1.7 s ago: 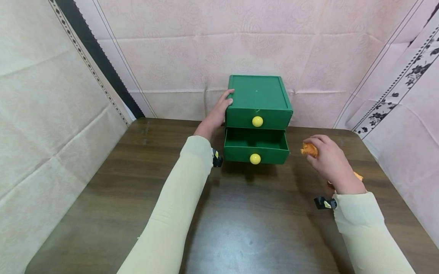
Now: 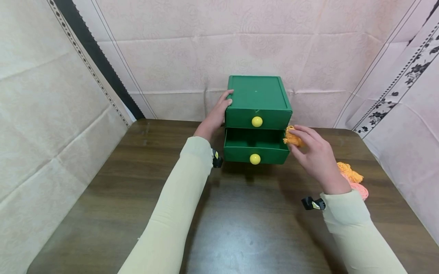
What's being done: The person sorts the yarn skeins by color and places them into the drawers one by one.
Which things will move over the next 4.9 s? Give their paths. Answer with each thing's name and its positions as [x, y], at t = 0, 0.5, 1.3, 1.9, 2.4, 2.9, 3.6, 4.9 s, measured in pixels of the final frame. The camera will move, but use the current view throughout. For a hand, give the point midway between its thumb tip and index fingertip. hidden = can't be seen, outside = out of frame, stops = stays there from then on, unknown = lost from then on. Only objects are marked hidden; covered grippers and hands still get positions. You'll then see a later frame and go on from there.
orange yarn skein: [293, 138] [287, 137] [281, 139] [271, 147] stops
right hand: [288, 139] [282, 138] [276, 139] [277, 139] [283, 138] [291, 137] [303, 138] [321, 146]

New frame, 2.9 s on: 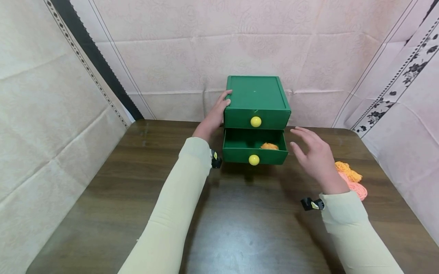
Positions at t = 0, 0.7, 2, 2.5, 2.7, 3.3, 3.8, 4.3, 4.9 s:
orange yarn skein: [348, 171] [348, 171] [348, 171] [348, 171] [348, 171] [348, 171] [342, 163] [341, 164] [341, 159]
right hand: [290, 137] [301, 138] [320, 145] [325, 149] [327, 151] [332, 158] [334, 162] [337, 166] [336, 160]

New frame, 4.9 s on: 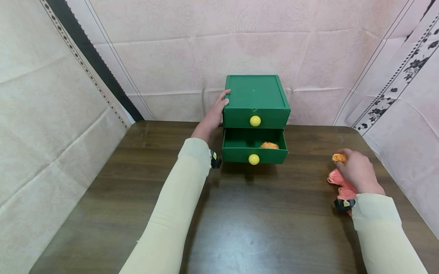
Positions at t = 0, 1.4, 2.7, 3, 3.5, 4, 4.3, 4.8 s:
orange yarn skein: [340, 158] [338, 146] [321, 140] [316, 139] [306, 138] [297, 134] [292, 134] [284, 132]
right hand: [337, 158] [335, 143] [317, 137] [311, 137] [301, 136] [294, 133] [289, 132] [281, 130]

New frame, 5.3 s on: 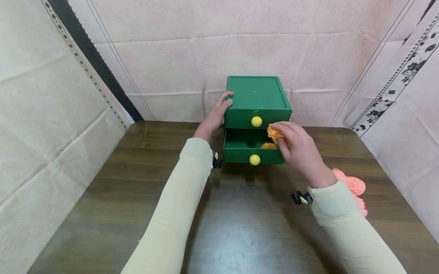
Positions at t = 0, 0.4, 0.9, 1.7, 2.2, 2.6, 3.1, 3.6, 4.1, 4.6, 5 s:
orange yarn skein: [276, 133] [266, 137] [249, 143] [243, 142] [243, 142] [243, 142] [243, 142] [243, 142] [243, 142] hidden hidden
green drawer with yellow knob: [256, 155] [256, 155] [256, 155] [256, 155] [255, 155] [255, 155] [256, 152] [256, 147] [255, 143] [255, 140] [255, 138]
right hand: [272, 133] [264, 137] [255, 140] [254, 151] [248, 163] [249, 164] [249, 161] [250, 154] [250, 149] [249, 146] [249, 144]

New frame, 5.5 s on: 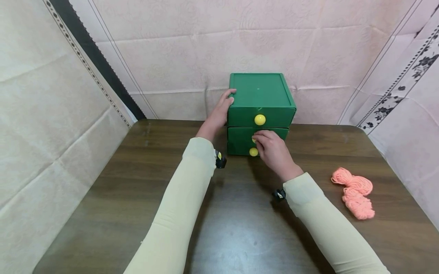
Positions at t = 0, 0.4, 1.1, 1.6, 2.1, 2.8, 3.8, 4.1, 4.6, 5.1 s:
right hand: [252, 141] [252, 140] [252, 139] [255, 141] [255, 148] [251, 153] [251, 154] [251, 154] [251, 157] [251, 159]

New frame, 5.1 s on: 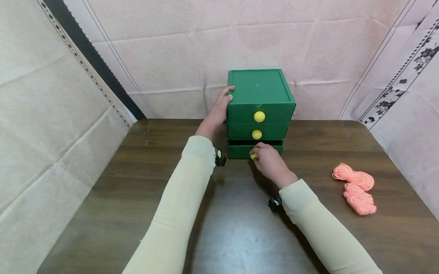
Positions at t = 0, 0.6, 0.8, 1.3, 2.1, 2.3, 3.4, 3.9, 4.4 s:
green drawer with yellow knob: [254, 151] [255, 154] [255, 155] [255, 157] [255, 161] stops

